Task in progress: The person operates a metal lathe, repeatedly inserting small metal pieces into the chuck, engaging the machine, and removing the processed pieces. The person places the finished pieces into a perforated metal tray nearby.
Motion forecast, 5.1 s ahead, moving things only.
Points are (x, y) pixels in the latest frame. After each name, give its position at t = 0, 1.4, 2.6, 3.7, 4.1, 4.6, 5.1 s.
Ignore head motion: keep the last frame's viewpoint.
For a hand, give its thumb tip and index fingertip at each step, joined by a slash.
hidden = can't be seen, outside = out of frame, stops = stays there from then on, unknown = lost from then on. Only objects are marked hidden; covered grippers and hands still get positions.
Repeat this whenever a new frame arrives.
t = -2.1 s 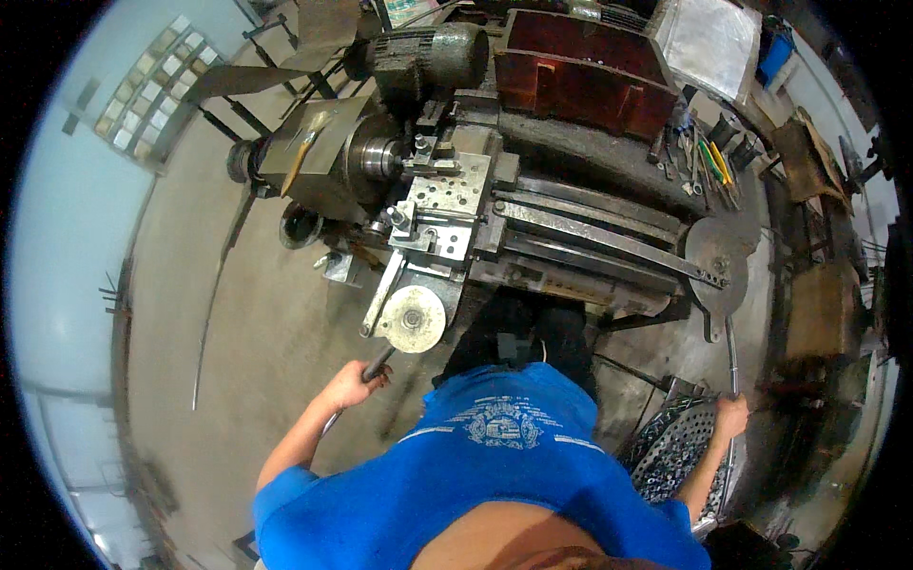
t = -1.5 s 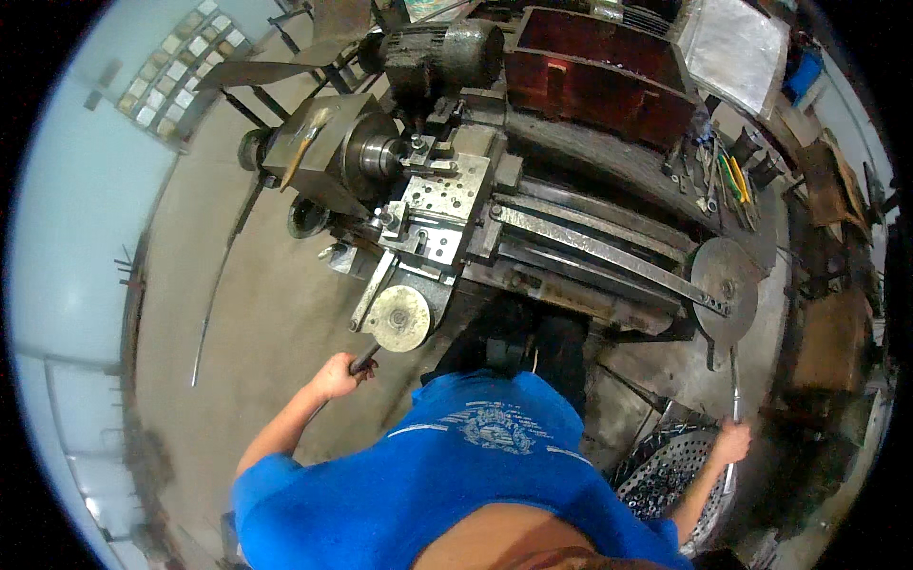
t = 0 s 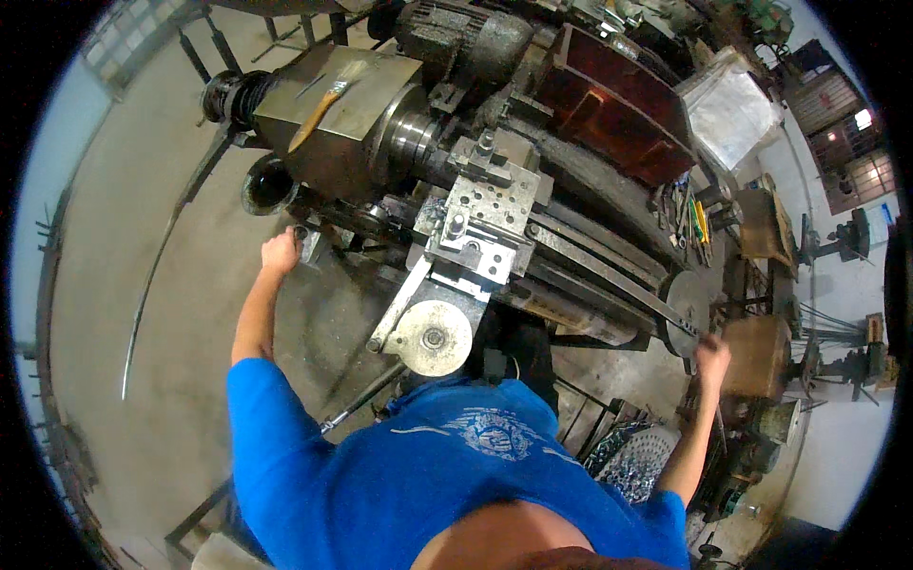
long steel clamping lever: (165, 239) (215, 220) (209, 212) (194, 299) (194, 299) (200, 290) (198, 288)
small shiny metal piece: (437, 152) (652, 112) hidden hidden hidden hidden hidden
small shiny metal piece: hidden hidden (644, 434) (530, 244) (449, 157) (433, 153) (433, 150)
left hand: (300, 241)/(290, 235) (217, 256)/(215, 249) (208, 260)/(196, 250) (530, 241)/(505, 252) (289, 226)/(295, 209) (186, 311)/(190, 308) (205, 309)/(193, 307)
right hand: (701, 346)/(704, 335) (646, 123)/(652, 95) (633, 441)/(636, 430) (534, 293)/(527, 269) (467, 183)/(455, 166) (453, 165)/(440, 152) (449, 162)/(440, 149)

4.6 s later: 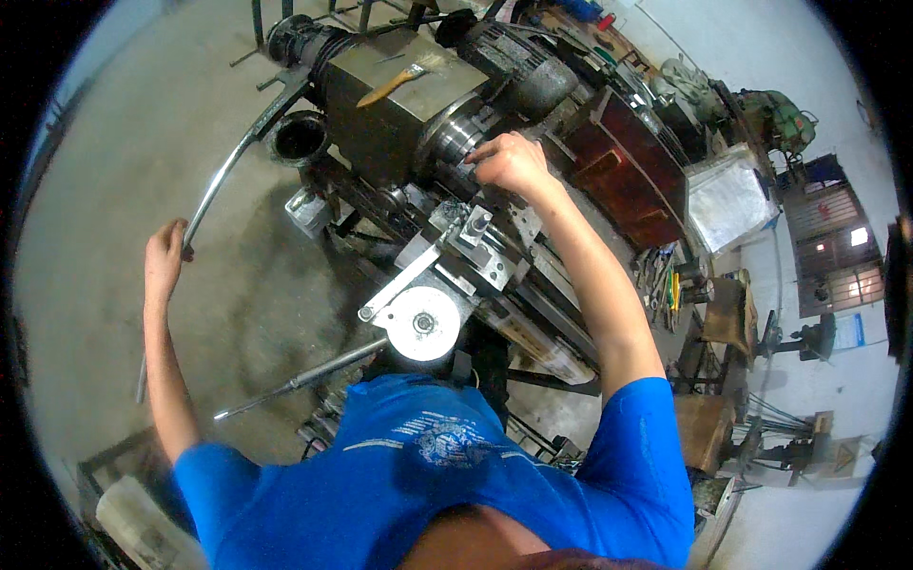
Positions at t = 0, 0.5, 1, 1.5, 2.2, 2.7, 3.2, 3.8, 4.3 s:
long steel clamping lever: (203, 208) (203, 204) (180, 140) stops
steel lever with grey disc: hidden hidden hidden hidden hidden (634, 449) (619, 457) (653, 433) (654, 439)
lathe carriage with tool posts: (502, 235) (502, 235) (502, 235) (502, 235) (502, 235) (520, 223) (501, 217) (489, 214) (457, 213)
left hand: (179, 225)/(182, 224) (198, 230)/(186, 224) (142, 168)/(142, 161) (290, 203)/(282, 198) (263, 265)/(260, 247) (314, 380)/(311, 359) (320, 372)/(322, 363) (310, 372)/(319, 365) (301, 246)/(294, 235)
right hand: (484, 174)/(474, 160) (481, 171)/(474, 157) (487, 174)/(487, 163) (604, 258)/(605, 229) (638, 450)/(652, 439) (627, 462)/(635, 459) (601, 469)/(614, 469) (648, 439)/(656, 439) (645, 445)/(658, 441)

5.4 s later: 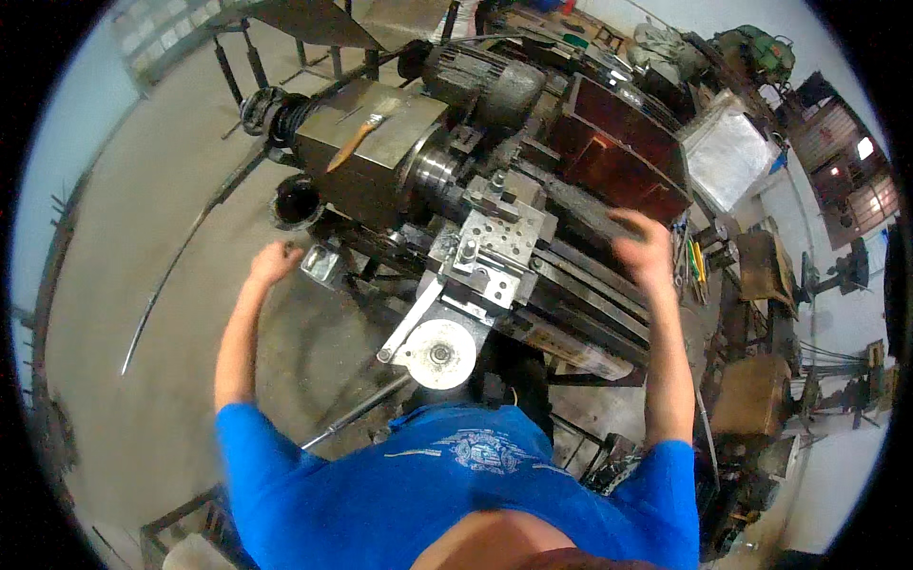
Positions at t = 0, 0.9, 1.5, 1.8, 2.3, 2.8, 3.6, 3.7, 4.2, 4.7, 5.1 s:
long steel clamping lever: (187, 239) (233, 249) (236, 228) (254, 208) (244, 209) (228, 272) (228, 272) (228, 272) (228, 272) (225, 278) (221, 268)
small shiny metal piece: (454, 185) (533, 162) (700, 239) hidden hidden hidden hidden hidden hidden hidden hidden
small shiny metal piece: hidden hidden hidden hidden (631, 494) (659, 370) (550, 279) (548, 276) (468, 185) (457, 185) (460, 191)
left hand: (299, 249)/(288, 242) (232, 307)/(212, 311) (230, 270)/(227, 264) (239, 257)/(244, 259) (228, 252)/(229, 252) (370, 245)/(372, 226) (542, 268)/(546, 287) (537, 264)/(542, 285) (324, 221)/(331, 219) (217, 303)/(218, 317) (210, 296)/(204, 297)
right hand: (620, 248)/(617, 220) (534, 182)/(530, 172) (693, 255)/(701, 230) (695, 457)/(697, 453) (633, 487)/(634, 491) (655, 397)/(659, 374) (563, 331)/(548, 293) (561, 321)/(546, 288) (489, 215)/(473, 193) (475, 200)/(460, 187) (474, 201)/(470, 192)

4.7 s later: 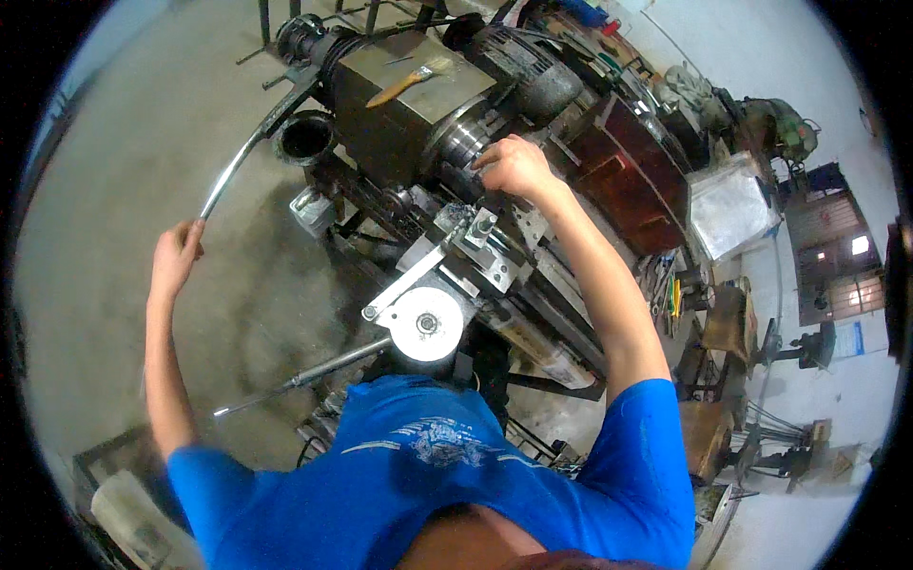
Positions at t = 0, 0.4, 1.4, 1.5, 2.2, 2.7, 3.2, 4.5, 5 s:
long steel clamping lever: (214, 197) (211, 187) (203, 120) (207, 116) (197, 139) stops
steel lever with grey disc: (665, 465) (665, 465) (665, 465) (665, 465) (660, 462) (643, 448) (616, 463) (656, 446) (659, 452)
lathe carriage with tool posts: (511, 235) (511, 235) (511, 235) (511, 235) (511, 235) (488, 214) (469, 206) (501, 222) (508, 226)
left hand: (199, 222)/(194, 238) (190, 214)/(183, 214) (181, 140)/(182, 130) (204, 133)/(206, 118) (284, 202)/(281, 192) (301, 323)/(302, 305) (330, 366)/(328, 357) (293, 235)/(288, 226) (321, 200)/(308, 204)
right hand: (492, 180)/(479, 163) (491, 181)/(488, 172) (650, 334)/(650, 318) (652, 357)/(653, 340) (649, 431)/(658, 419) (642, 458)/(647, 455) (604, 478)/(611, 479) (641, 444)/(662, 441) (631, 445)/(639, 446)

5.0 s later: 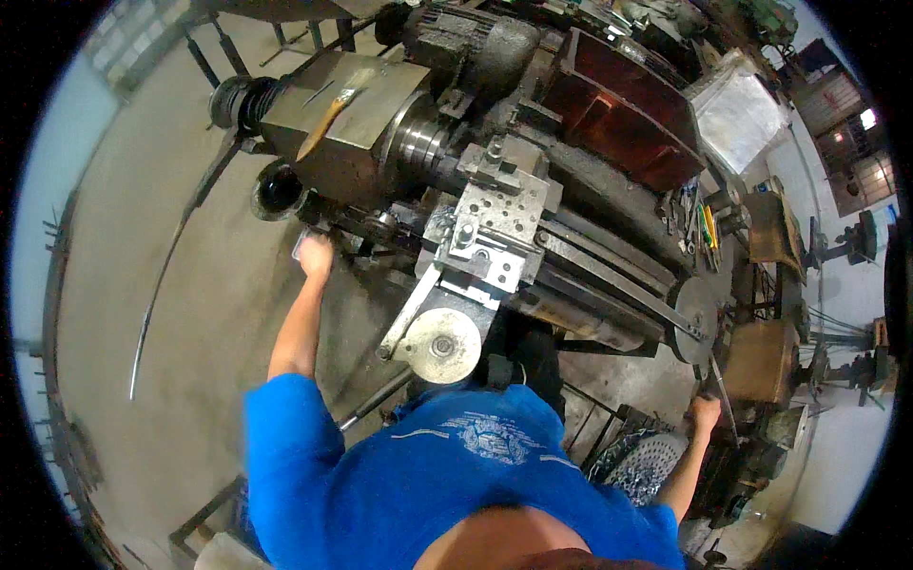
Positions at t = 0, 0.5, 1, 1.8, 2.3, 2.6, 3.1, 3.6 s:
long steel clamping lever: (177, 238) (177, 238) (201, 253) (228, 232) (228, 222) (230, 221) (233, 225) (212, 273)
small shiny metal piece: (447, 157) (447, 157) (435, 148) (721, 213) hidden hidden hidden hidden
small shiny metal piece: hidden hidden hidden hidden hidden (635, 467) (665, 399) (511, 168)
left hand: (323, 237)/(313, 244) (276, 233)/(265, 224) (207, 306)/(188, 318) (222, 272)/(217, 275) (220, 251)/(220, 256) (218, 255)/(217, 255) (214, 260)/(213, 262) (227, 270)/(223, 274)
right hand: (697, 396)/(706, 394) (615, 202)/(607, 167) (447, 166)/(449, 152) (713, 240)/(717, 216) (642, 474)/(646, 471) (628, 478)/(634, 470) (652, 432)/(663, 406) (544, 240)/(517, 196)

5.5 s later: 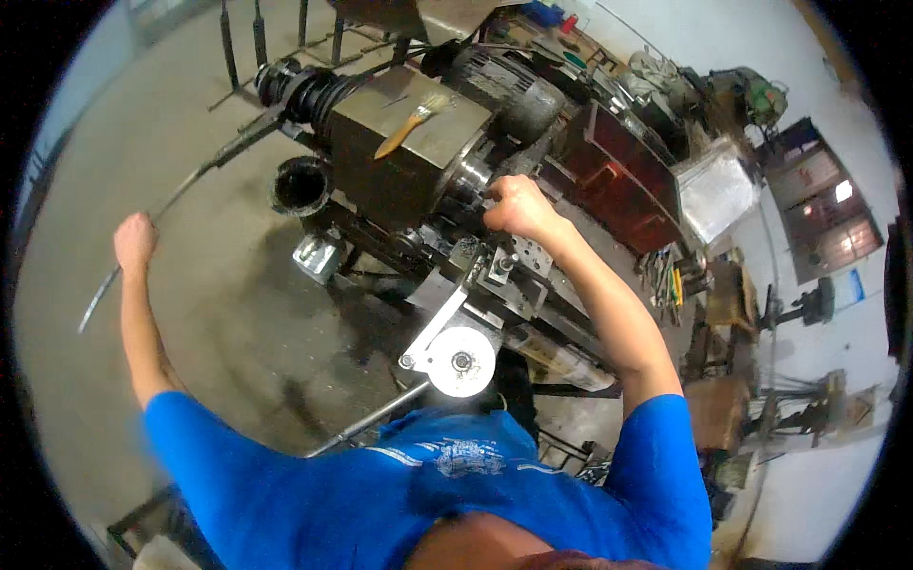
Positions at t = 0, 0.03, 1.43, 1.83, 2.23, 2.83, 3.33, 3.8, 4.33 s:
long steel clamping lever: (174, 197) (171, 198) (191, 204) (191, 204) (191, 204) (191, 204) (191, 204) (191, 204) (181, 209)
steel lever with white disc: (369, 420) (369, 420) (369, 420) (358, 413) (351, 407) (351, 420) (360, 421) stops
steel lever with grey disc: hidden hidden (686, 435) (671, 446) (681, 441) (704, 411) (699, 429) stops
lathe carriage with tool posts: (521, 262) (521, 262) (469, 237) (493, 242) (476, 236) (498, 246) (517, 254) stops
left hand: (145, 224)/(142, 221) (145, 222)/(142, 217) (366, 410)/(357, 390) (363, 411)/(366, 403) (351, 408)/(360, 400) (371, 410)/(367, 398) (298, 253)/(284, 243) (303, 254)/(293, 246) (171, 209)/(161, 205)
right hand: (498, 215)/(499, 201) (498, 216)/(497, 197) (662, 441)/(671, 437) (632, 462)/(640, 461) (631, 461)/(641, 460) (677, 418)/(687, 416) (655, 448)/(664, 444) (666, 392)/(670, 384) (502, 206)/(494, 191)

